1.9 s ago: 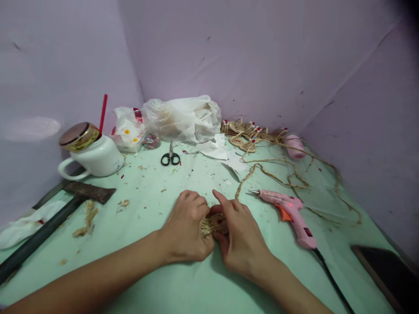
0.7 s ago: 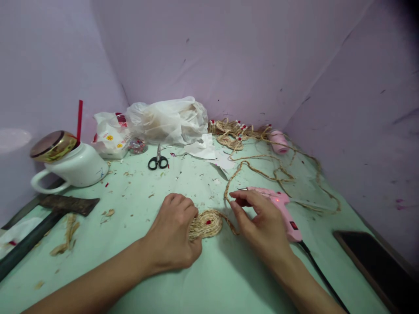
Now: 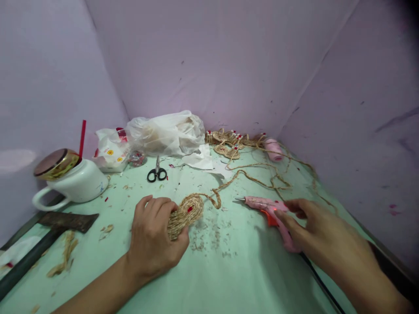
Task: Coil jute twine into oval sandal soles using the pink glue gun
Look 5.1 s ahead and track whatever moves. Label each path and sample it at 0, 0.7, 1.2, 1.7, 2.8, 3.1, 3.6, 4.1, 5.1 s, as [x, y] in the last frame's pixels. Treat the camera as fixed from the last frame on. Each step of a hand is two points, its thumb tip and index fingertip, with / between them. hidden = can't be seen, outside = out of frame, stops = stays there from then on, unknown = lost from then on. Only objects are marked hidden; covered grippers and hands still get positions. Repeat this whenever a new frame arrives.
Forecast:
pink glue gun: [274, 214] [268, 225] [262, 230] [262, 229] [259, 230] [258, 231] [255, 232] [254, 233] [247, 235]
left hand: [182, 223]/[179, 212] [176, 225]/[177, 212] [178, 229]/[181, 217] [180, 231]/[184, 219] [176, 224]/[175, 210] [177, 224]/[176, 212] [179, 221]/[177, 213] [179, 221]/[177, 214] [184, 218]/[180, 216]
right hand: [274, 209]/[280, 207] [268, 249]/[251, 232] [264, 246]/[250, 263] [263, 243]/[247, 256] [259, 246]/[246, 261] [258, 246]/[250, 268] [254, 248]/[256, 275] [255, 249]/[256, 276] [250, 252]/[243, 269]

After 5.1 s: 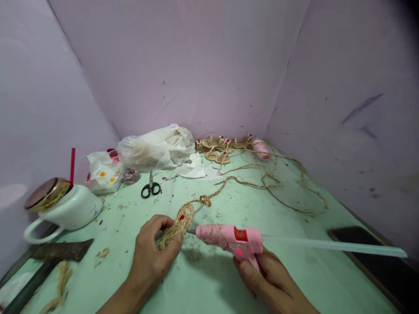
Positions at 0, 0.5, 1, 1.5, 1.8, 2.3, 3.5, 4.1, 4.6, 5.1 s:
oval coiled jute sole: [177, 227] [169, 236] [159, 233] [151, 222] [150, 222] [160, 233] [165, 231] [172, 234] [175, 235] [175, 237]
pink glue gun: [236, 241] [260, 216] stops
braided jute twine strand: [215, 193] [215, 193] [199, 210] [197, 201] [185, 250] [182, 237] [186, 238] [246, 261] [244, 261] [241, 262]
left hand: [177, 232]/[173, 230] [165, 243]/[163, 229] [157, 244]/[155, 227] [151, 230]/[147, 219] [150, 230]/[145, 221] [159, 241]/[154, 226] [163, 236]/[160, 226] [171, 239]/[167, 235] [173, 241]/[169, 237] [173, 243]/[169, 237]
right hand: [239, 258]/[238, 276] [265, 215]/[276, 232] [216, 204]/[191, 203] [216, 197]/[233, 208] [201, 276]/[199, 285] [192, 205]/[190, 203] [188, 241]/[178, 243] [191, 270]/[184, 243] [191, 273]/[181, 254] [189, 269]/[180, 258]

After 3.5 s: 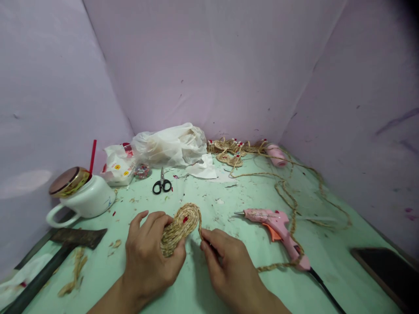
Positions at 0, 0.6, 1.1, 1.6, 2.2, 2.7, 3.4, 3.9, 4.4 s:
oval coiled jute sole: [180, 229] [184, 233] [186, 234] [186, 235] [188, 236] [197, 249] [201, 254] [203, 255] [201, 252]
braided jute twine strand: [204, 239] [262, 270] [259, 270] [255, 270] [261, 266] [272, 271] stops
left hand: [178, 234]/[175, 223] [183, 238]/[179, 233] [185, 240]/[181, 235] [185, 242]/[181, 235] [186, 241]/[181, 238] [187, 243]/[189, 254] [195, 232]/[200, 228] [195, 237]/[203, 232] [172, 225]/[179, 225]
right hand: [203, 242]/[192, 243] [203, 271]/[194, 243] [203, 274]/[192, 254] [200, 270]/[190, 257] [202, 257]/[192, 256] [212, 245]/[202, 237] [216, 234]/[211, 214] [216, 238]/[210, 213] [222, 236]/[215, 224]

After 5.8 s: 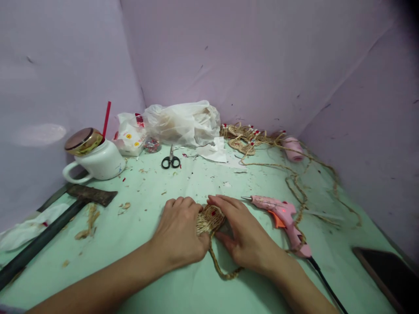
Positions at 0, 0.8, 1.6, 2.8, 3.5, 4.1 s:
oval coiled jute sole: [208, 222] [207, 223] [210, 223] [202, 201] [212, 210] [175, 180]
left hand: [204, 231]/[205, 217] [202, 232]/[203, 222] [204, 234]/[206, 224] [206, 212]/[203, 203] [223, 220]/[220, 213] [186, 186]/[181, 186]
right hand: [223, 231]/[210, 199] [217, 234]/[207, 194] [215, 232]/[212, 188] [231, 203]/[237, 185] [221, 216]/[226, 190] [306, 209]/[298, 199]

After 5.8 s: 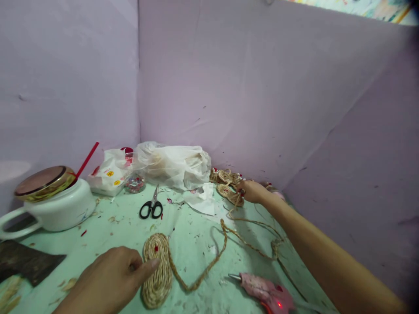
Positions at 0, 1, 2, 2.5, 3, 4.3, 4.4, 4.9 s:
oval coiled jute sole: [156, 270] [158, 274] [157, 294] stops
jute sandal with red beads: [231, 194] [175, 246] outside outside outside outside stops
left hand: [151, 253]/[131, 277] [169, 263]/[167, 270] outside outside outside outside stops
right hand: [235, 192]/[233, 187] [202, 221]/[185, 207] outside/[200, 299] outside/[203, 311] outside/[202, 312] outside/[200, 308] outside/[200, 305] outside/[209, 312]

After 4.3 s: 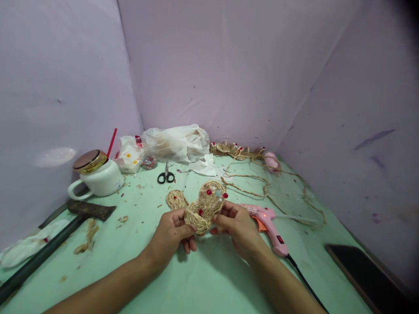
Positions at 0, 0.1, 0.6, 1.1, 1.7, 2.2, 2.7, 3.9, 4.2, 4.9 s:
right hand: [210, 220]/[206, 209] [209, 220]/[206, 208] [213, 213]/[212, 211] [212, 214]/[211, 210] [213, 215]/[210, 210] [211, 213]/[209, 210] [212, 214]/[208, 209] [209, 216]/[209, 211] [211, 218]/[216, 221] [212, 216]/[212, 216]

